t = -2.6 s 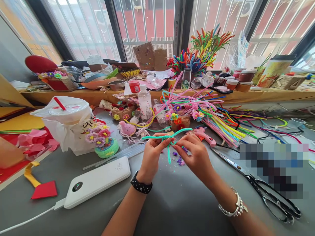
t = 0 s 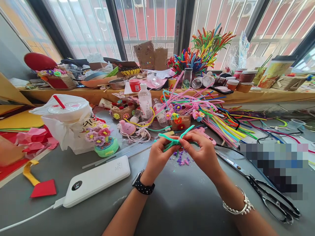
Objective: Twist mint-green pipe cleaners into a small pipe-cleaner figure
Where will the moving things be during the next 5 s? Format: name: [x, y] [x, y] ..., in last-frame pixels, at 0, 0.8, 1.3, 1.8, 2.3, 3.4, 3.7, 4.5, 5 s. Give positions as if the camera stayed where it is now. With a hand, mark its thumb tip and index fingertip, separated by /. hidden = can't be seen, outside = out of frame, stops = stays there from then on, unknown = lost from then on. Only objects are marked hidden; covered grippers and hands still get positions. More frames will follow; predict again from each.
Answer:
mint-green pipe-cleaner figure: [176, 142] [181, 152] [178, 145] [176, 145] [176, 143] [172, 145] [171, 147] [176, 150] [175, 143]
left hand: [181, 147]/[180, 140] [185, 156]/[187, 156] [183, 149]/[186, 150] [175, 143]/[180, 141] [177, 145]/[172, 139] [174, 141]/[174, 143] [175, 141]/[174, 143] [176, 146]/[179, 144] [174, 144]/[179, 143]
right hand: [182, 140]/[181, 144] [181, 145]/[181, 148] [180, 146]/[179, 146] [182, 143]/[179, 139] [180, 142]/[179, 142] [175, 149]/[174, 147] [174, 150]/[175, 148] [178, 152]/[177, 151] [179, 143]/[179, 144]

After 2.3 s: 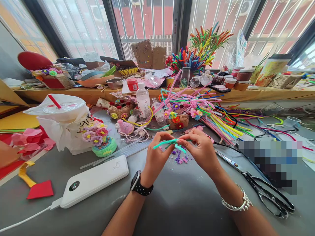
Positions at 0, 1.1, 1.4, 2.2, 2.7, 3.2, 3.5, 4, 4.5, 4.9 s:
mint-green pipe-cleaner figure: [174, 142] [169, 144] [169, 146] [174, 149] [173, 142] stops
left hand: [175, 144]/[170, 138] [172, 140]/[172, 142] [172, 140]/[172, 142] [174, 144]/[177, 143] [172, 143]/[177, 141] [177, 149]/[178, 141] [172, 148]/[178, 141] [175, 147]/[177, 143] [175, 145]/[174, 140] [175, 143]/[173, 142]
right hand: [178, 141]/[177, 141] [173, 147]/[172, 146] [172, 149]/[173, 147] [176, 150]/[175, 150] [177, 142]/[177, 143] stops

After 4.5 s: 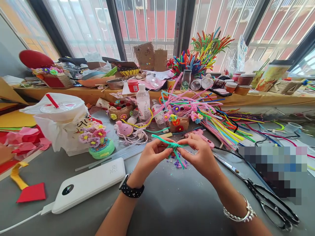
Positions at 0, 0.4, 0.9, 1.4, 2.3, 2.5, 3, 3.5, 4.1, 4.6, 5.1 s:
mint-green pipe-cleaner figure: [174, 146] [173, 147] [171, 144] [171, 143] [170, 142] [169, 142] [170, 145] [175, 149] [177, 149] [179, 149] [180, 152]
left hand: [175, 149]/[174, 144] [175, 147]/[173, 146] [170, 143]/[169, 143] [171, 143]/[169, 142] [177, 152]/[176, 137] [177, 153]/[175, 138] [173, 148]/[177, 142] [178, 151]/[181, 146] [180, 152]/[182, 149] [181, 154]/[182, 145] [182, 156]/[180, 151]
right hand: [178, 147]/[175, 146] [176, 149]/[175, 146] [176, 153]/[171, 147] [173, 154]/[171, 151] [178, 149]/[174, 149] [178, 149]/[173, 149] [177, 150]/[173, 149] [181, 144]/[177, 144] [180, 142]/[181, 144] [183, 146]/[184, 146] [182, 149]/[184, 150]

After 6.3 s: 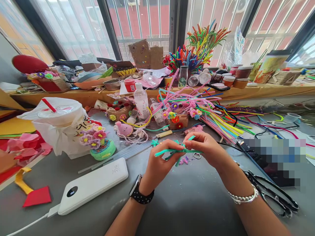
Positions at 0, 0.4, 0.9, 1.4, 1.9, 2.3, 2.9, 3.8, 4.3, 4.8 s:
mint-green pipe-cleaner figure: [181, 151] [181, 153] [174, 141] [174, 144] [175, 145] [174, 145] [169, 142] [180, 150] [177, 149] [171, 142]
left hand: [183, 153]/[184, 151] [181, 154]/[183, 151] [172, 144]/[174, 137] [172, 144]/[177, 141] [176, 145]/[178, 144] [177, 146]/[179, 144] [173, 141]/[173, 140] [179, 153]/[186, 147] [174, 152]/[178, 148] [169, 143]/[170, 139]
right hand: [185, 142]/[187, 147] [179, 144]/[180, 150] [185, 138]/[184, 136] [174, 147]/[178, 144] [174, 150]/[179, 147] [175, 152]/[177, 152] [175, 153]/[172, 147] [187, 139]/[188, 141] [182, 142]/[185, 147] [176, 146]/[178, 153]

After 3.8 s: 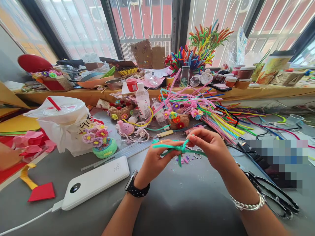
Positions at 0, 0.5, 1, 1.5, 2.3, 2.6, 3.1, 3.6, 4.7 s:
mint-green pipe-cleaner figure: [181, 149] [178, 148] [172, 141] [174, 141] [172, 143] [171, 145] [170, 145] [170, 145] [174, 142]
left hand: [180, 152]/[187, 147] [175, 151]/[179, 147] [170, 142]/[172, 138] [175, 143]/[176, 139] [171, 140]/[181, 141] [178, 150]/[180, 145] [176, 150]/[178, 150] [177, 151]/[178, 153] [173, 147]/[178, 139]
right hand: [188, 138]/[189, 140] [183, 141]/[186, 146] [177, 145]/[179, 152] [193, 128]/[186, 134] [180, 146]/[176, 145] [179, 147]/[175, 146] [176, 147]/[175, 147] [175, 147]/[172, 146] [179, 141]/[178, 144]

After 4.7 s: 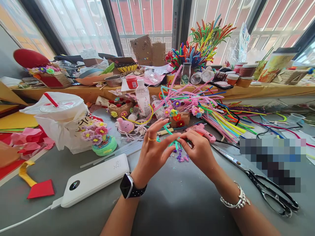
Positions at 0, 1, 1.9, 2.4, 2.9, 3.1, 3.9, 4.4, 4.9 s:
mint-green pipe-cleaner figure: [174, 140] [169, 144] [174, 141] [176, 141] [177, 141] [178, 141] [175, 136] [175, 138] [174, 138]
left hand: [173, 145]/[179, 137] [169, 142]/[167, 145] [180, 147]/[179, 139] [180, 145]/[181, 156] [181, 145]/[182, 155] [181, 145]/[182, 155] [177, 141]/[180, 144] [177, 142]/[179, 136] [175, 140]/[177, 138]
right hand: [179, 139]/[178, 142] [176, 148]/[169, 147] [178, 140]/[175, 141] [180, 137]/[177, 141] [183, 138]/[180, 139] [183, 136]/[181, 137] [181, 139]/[179, 135] [181, 141]/[178, 139] [179, 144]/[175, 133]

